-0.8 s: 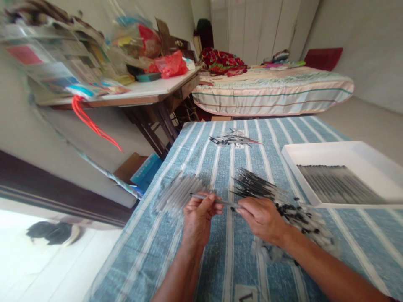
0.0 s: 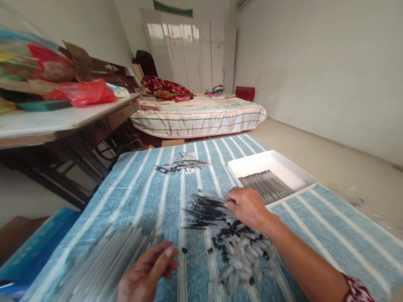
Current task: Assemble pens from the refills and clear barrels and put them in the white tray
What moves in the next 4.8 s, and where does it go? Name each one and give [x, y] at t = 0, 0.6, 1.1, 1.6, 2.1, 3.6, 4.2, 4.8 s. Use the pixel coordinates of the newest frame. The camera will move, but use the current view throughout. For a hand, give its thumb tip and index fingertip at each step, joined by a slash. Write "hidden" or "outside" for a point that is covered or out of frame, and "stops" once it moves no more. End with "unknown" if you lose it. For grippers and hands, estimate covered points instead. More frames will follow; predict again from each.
clear pen barrel: [229, 204] [276, 188] [276, 190] hidden hidden hidden hidden hidden
clear pen barrel: hidden hidden hidden hidden [160, 257] [170, 263] [171, 271] [166, 265]
black pen refill: hidden hidden hidden hidden hidden [202, 224] [193, 233] [192, 241]
left hand: [174, 249]/[171, 245] [172, 251]/[167, 248] [166, 251]/[160, 248] [147, 260]/[151, 257] [159, 267]/[159, 261] [171, 266]/[181, 252] [181, 264]/[183, 261] [172, 268]/[175, 246]
right hand: [227, 203]/[229, 208] [278, 186]/[279, 187] [278, 186]/[280, 190] [277, 185]/[282, 189] [216, 229]/[222, 235] [212, 226]/[214, 229] [193, 247]/[190, 250] [216, 255]/[216, 263]

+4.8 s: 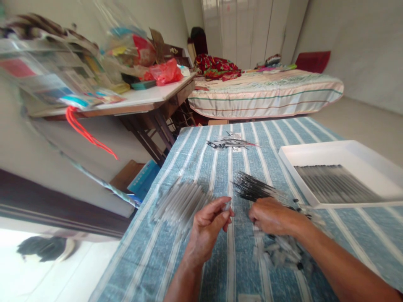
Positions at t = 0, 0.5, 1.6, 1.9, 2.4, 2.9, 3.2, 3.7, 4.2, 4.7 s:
clear pen barrel: [224, 211] [230, 215] [233, 220] [232, 220] [232, 220] [233, 220] [233, 220] [234, 219] [236, 219] [235, 215]
black pen refill: [243, 202] [244, 206] [243, 212] [242, 212] [241, 213] [240, 214] [240, 214] hidden hidden hidden
left hand: [228, 214]/[230, 200] [236, 219]/[239, 207] [240, 226]/[245, 219] [239, 225]/[244, 221] [238, 225]/[242, 223] [237, 225]/[243, 223] [238, 226]/[243, 223] [240, 225]/[241, 222] [239, 226]/[238, 224] [236, 221]/[239, 218]
right hand: [259, 221]/[258, 227] [244, 211]/[244, 210] [244, 215]/[241, 219] [243, 215]/[242, 220] [243, 218]/[242, 221] [243, 219]/[240, 215] [240, 217]/[245, 221] [238, 215]/[250, 224] [239, 213]/[252, 224] [240, 210]/[253, 220]

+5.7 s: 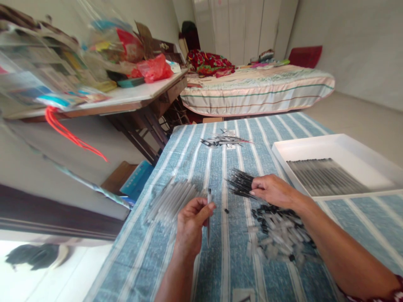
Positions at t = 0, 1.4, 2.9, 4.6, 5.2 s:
clear pen barrel: [208, 216] [211, 207] [211, 205] [331, 174] [331, 176]
clear pen cap: hidden [243, 216] [233, 208] hidden hidden
left hand: [213, 204]/[210, 208] [205, 201]/[201, 200] [204, 200]/[203, 205] stops
right hand: [253, 192]/[257, 196] [247, 226]/[246, 227] [232, 210]/[238, 216] [336, 172]/[337, 176] [339, 171]/[341, 177]

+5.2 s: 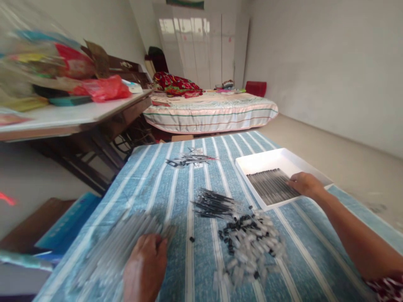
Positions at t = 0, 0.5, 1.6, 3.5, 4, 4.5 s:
clear pen barrel: [165, 236] [163, 243] [172, 254] [179, 252] [183, 250] [184, 250]
black pen refill: hidden hidden [211, 217] [198, 239] [194, 237] [194, 240]
left hand: [164, 238]/[163, 244] [172, 236]/[170, 238] [182, 247]/[185, 255] [185, 253]/[191, 239] [189, 251]/[194, 240] [191, 252]/[195, 242]
right hand: [289, 182]/[292, 186] [240, 210]/[246, 218] [222, 221]/[222, 225] [199, 246]/[197, 254] [193, 240]/[197, 236] [194, 242]/[197, 240]

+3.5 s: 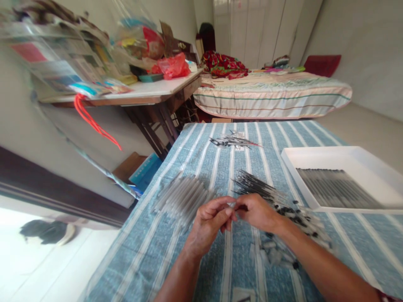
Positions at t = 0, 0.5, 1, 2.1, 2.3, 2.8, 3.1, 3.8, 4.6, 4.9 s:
clear pen barrel: [225, 209] [228, 209] [228, 209] [231, 215] [230, 216] [230, 216] [230, 216] [229, 216] [232, 215] [233, 215]
left hand: [232, 211]/[235, 202] [234, 211]/[237, 205] [235, 212]/[237, 206] [238, 218]/[242, 220] [237, 217]/[240, 218] [236, 218]/[240, 220] [236, 218]/[239, 221] [236, 219]/[238, 219] stops
right hand: [237, 212]/[235, 217] [240, 204]/[241, 202] [239, 205]/[240, 205] [242, 212]/[241, 215] [242, 213]/[240, 215] [241, 212]/[241, 216] [241, 214]/[241, 217] [238, 215]/[240, 216] [238, 212]/[248, 221] [238, 211]/[248, 220]

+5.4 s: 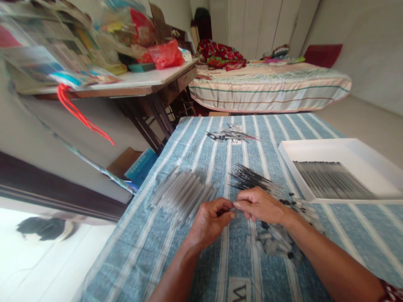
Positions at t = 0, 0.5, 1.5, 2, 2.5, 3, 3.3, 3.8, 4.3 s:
clear pen barrel: [229, 210] [229, 209] [217, 205] [220, 206] [217, 202] [213, 198] [212, 198] [215, 198] [217, 198]
clear pen cap: hidden hidden [255, 235] [250, 226] [250, 210] [247, 208] [245, 203] [241, 207] [239, 204]
left hand: [235, 214]/[236, 215] [233, 212]/[235, 219] [224, 198]/[217, 202] [220, 196]/[218, 194] [214, 193]/[211, 194] [209, 191]/[205, 192] [209, 191]/[204, 192] [210, 191]/[206, 192] [215, 192]/[211, 193]
right hand: [235, 206]/[245, 215] [239, 201]/[250, 210] [261, 243]/[255, 243] [255, 230]/[254, 231] [250, 219]/[249, 214] [246, 214]/[248, 210] [249, 206]/[248, 203] [242, 211]/[242, 206] [239, 208]/[240, 208]

